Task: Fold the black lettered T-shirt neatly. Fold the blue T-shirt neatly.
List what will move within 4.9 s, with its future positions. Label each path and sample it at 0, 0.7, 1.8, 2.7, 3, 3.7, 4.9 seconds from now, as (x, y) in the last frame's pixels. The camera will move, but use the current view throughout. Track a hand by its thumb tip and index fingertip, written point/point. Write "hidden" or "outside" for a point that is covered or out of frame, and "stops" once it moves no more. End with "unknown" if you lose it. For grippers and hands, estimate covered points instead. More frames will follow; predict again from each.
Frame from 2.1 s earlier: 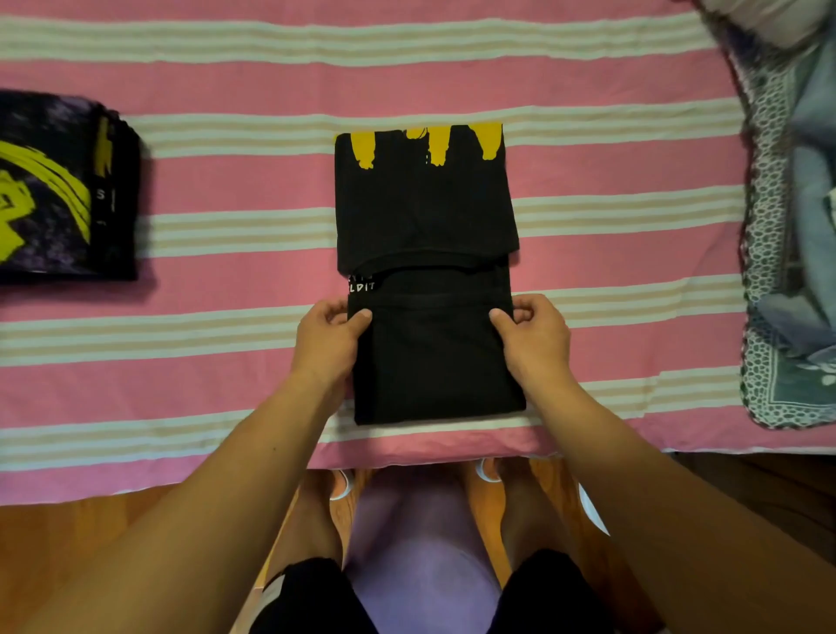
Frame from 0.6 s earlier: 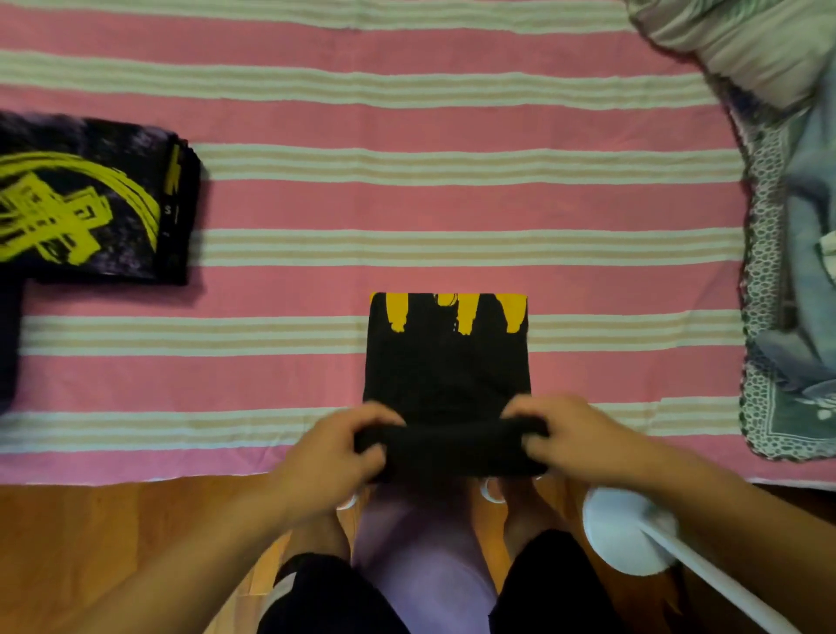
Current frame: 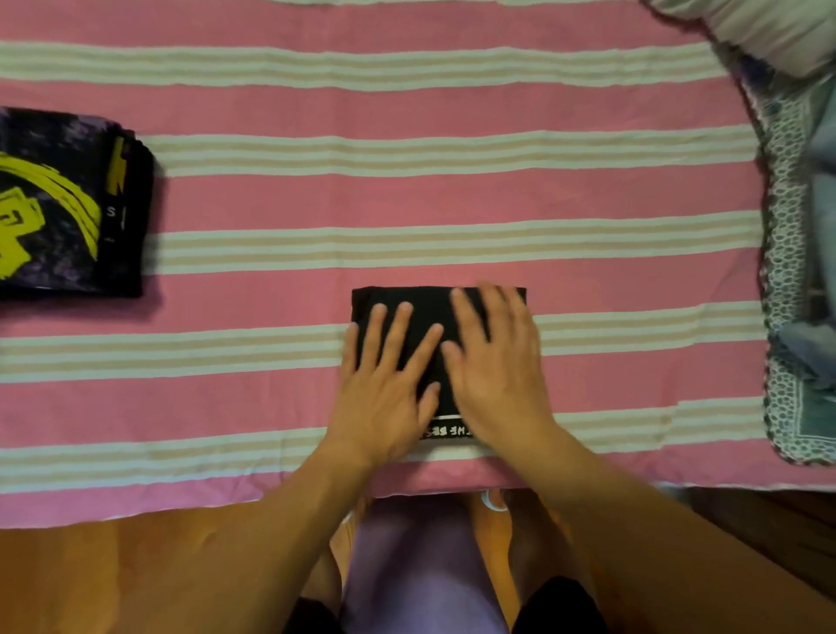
black lettered T-shirt: (439, 359) (455, 385) (94, 209) (47, 196) stops
blue T-shirt with yellow lettering: hidden hidden hidden outside outside outside (764, 501)
left hand: (431, 385)/(427, 327) (380, 367)/(383, 376) outside (475, 214)/(466, 202) outside outside unknown
right hand: (456, 339)/(470, 290) (487, 356)/(477, 362) outside/(21, 109) (720, 307)/(672, 286) outside outside unknown

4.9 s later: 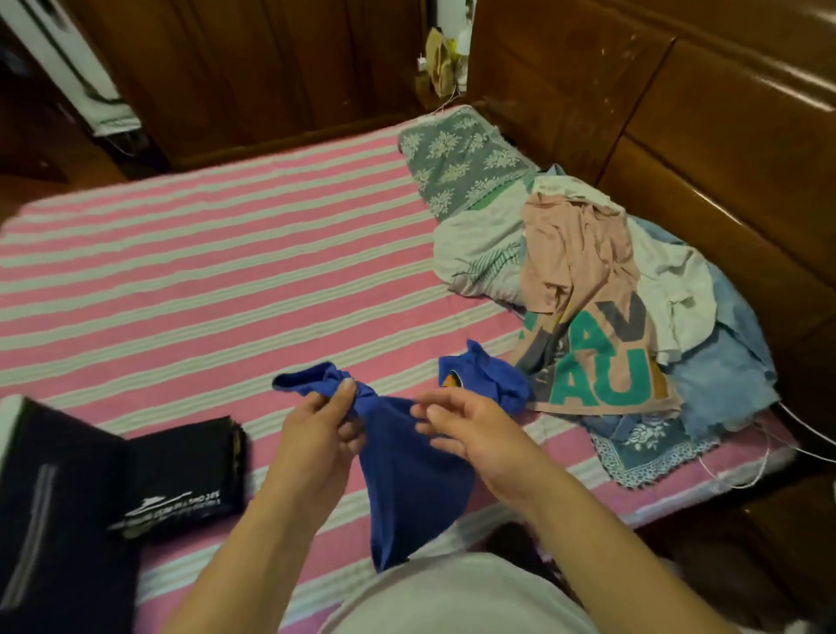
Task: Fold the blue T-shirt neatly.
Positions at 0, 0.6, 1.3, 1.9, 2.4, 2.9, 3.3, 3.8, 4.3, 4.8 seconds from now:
blue T-shirt with yellow lettering: (411, 451) (355, 424) (325, 318) (365, 394) (390, 429) (387, 426) (382, 460) (343, 321) (405, 431) (410, 451)
left hand: (358, 381)/(349, 400) (128, 424)/(133, 424) outside (171, 549)/(155, 530) (296, 491)/(306, 467) (290, 489)/(299, 477) (301, 491)/(309, 452) (156, 373)/(165, 369) (208, 501)/(210, 494) (237, 562)/(245, 556)
right hand: (417, 416)/(407, 400) (390, 342)/(363, 339) (505, 154)/(496, 152) (530, 365)/(522, 359) (338, 512)/(334, 473) (345, 471)/(355, 488) (323, 368)/(300, 370) (534, 107)/(520, 98) (587, 372)/(591, 379) (608, 473)/(602, 465)

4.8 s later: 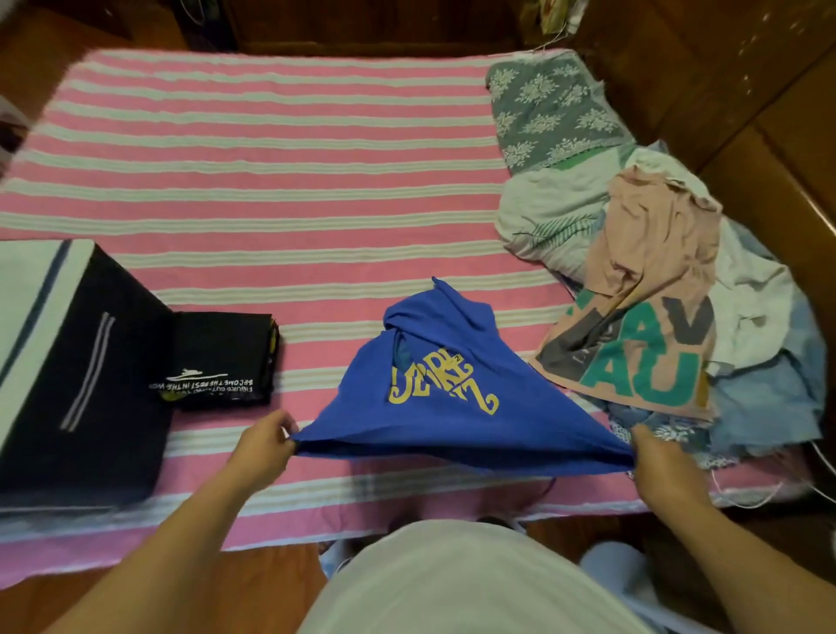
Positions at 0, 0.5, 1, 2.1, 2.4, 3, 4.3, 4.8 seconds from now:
blue T-shirt with yellow lettering: (448, 392) (426, 400) (409, 391) (431, 431) (430, 443) (390, 90) (413, 375) (386, 110)
left hand: (276, 445)/(285, 442) (411, 442)/(407, 431) (324, 434)/(333, 420) (246, 536)/(261, 514) (250, 539)/(263, 538) outside (248, 433)/(261, 422) (67, 63)/(81, 40)
right hand: (646, 463)/(642, 454) (498, 408)/(490, 401) (508, 314)/(520, 328) (610, 531)/(596, 515) (579, 542)/(585, 543) outside (573, 400)/(563, 400) (674, 69)/(677, 56)

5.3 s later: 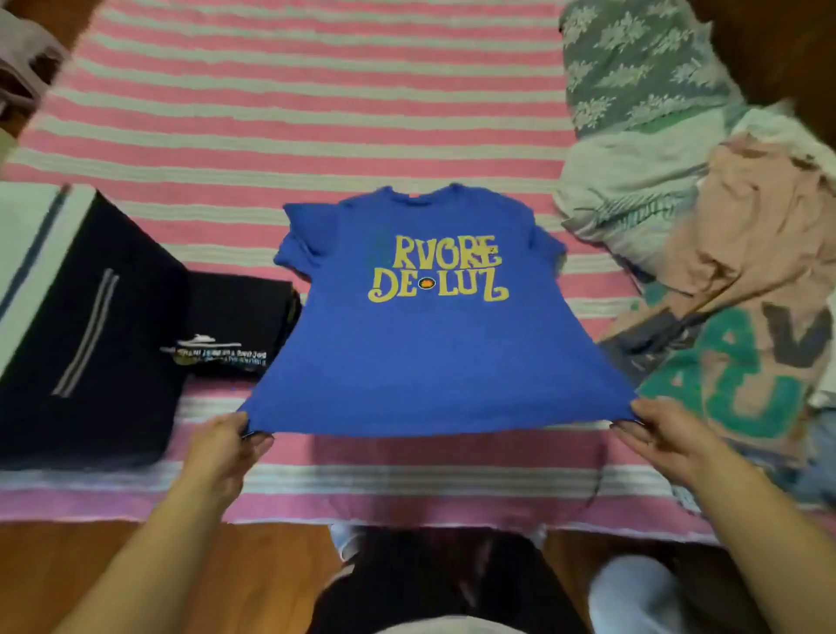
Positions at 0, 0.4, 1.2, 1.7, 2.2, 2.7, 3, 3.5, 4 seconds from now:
blue T-shirt with yellow lettering: (434, 314) (426, 349) (428, 366) (443, 329) (458, 314) (461, 307) (458, 310) (462, 308) (450, 306)
left hand: (255, 427)/(262, 421) (290, 470)/(286, 480) (385, 367)/(380, 371) (475, 262)/(464, 243) (475, 225)/(469, 219) (470, 216)/(463, 227) (455, 216)/(453, 225) (510, 264)/(510, 244) (467, 247)/(474, 256)
right hand: (628, 418)/(617, 408) (571, 474)/(569, 474) (584, 367)/(585, 375) (563, 277)/(568, 280) (589, 276)/(606, 287) (581, 262)/(583, 266) (580, 264)/(581, 265) (581, 293)/(608, 293) (530, 262)/(529, 256)

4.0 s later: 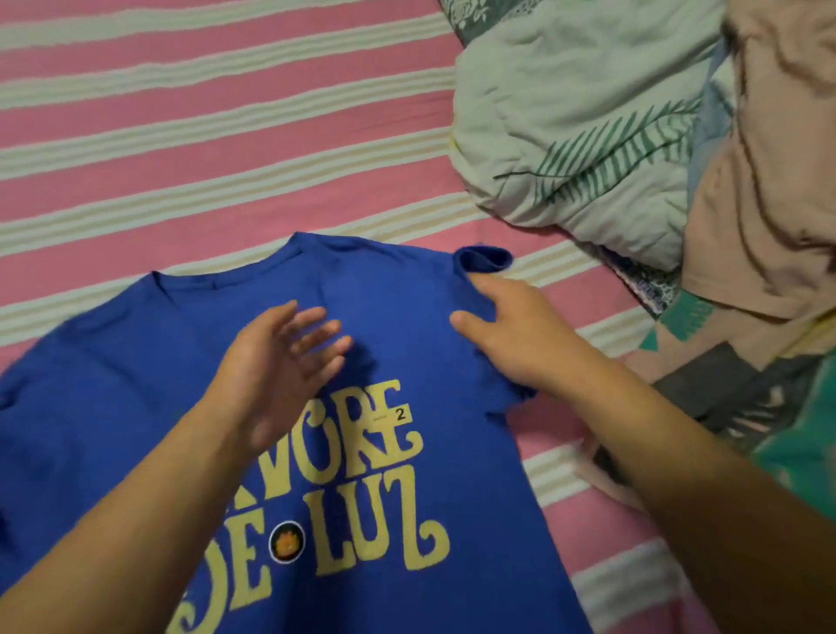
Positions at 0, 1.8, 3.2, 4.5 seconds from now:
blue T-shirt with yellow lettering: (294, 484) (225, 628) (241, 506) (198, 537)
left hand: (302, 318)/(330, 325) (61, 538)/(54, 483) (94, 391)/(62, 385) (41, 456)/(68, 462)
right hand: (444, 322)/(439, 303) outside (309, 270)/(283, 254) (137, 572)/(149, 532)

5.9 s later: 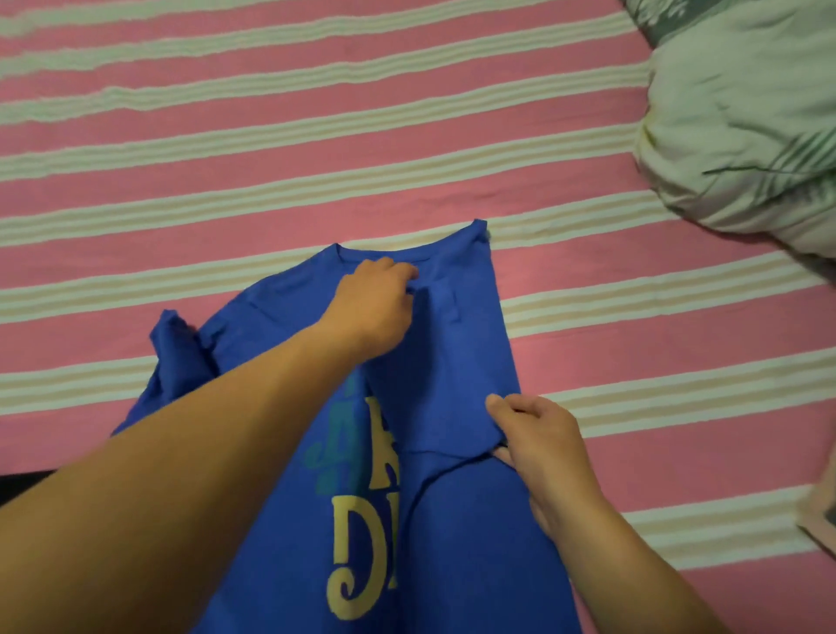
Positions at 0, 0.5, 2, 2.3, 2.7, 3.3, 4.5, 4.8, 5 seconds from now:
blue T-shirt with yellow lettering: (392, 490) (400, 475) (365, 488) (339, 474) (256, 521) (369, 526) (372, 533) stops
left hand: (396, 290)/(405, 272) (473, 274)/(461, 276) (161, 427)/(142, 429) (135, 424)/(126, 426) (173, 503)/(136, 515) (317, 577)/(315, 550) (268, 559)/(298, 543) (289, 585)/(312, 564) outside/(302, 608)
right hand: (486, 398)/(486, 405) (497, 417)/(505, 417) (324, 373)/(346, 334) (151, 355)/(178, 338) (342, 345)/(323, 324) (325, 444)/(336, 372) (392, 378)/(404, 381) (401, 382)/(408, 386) (381, 403)/(401, 410)

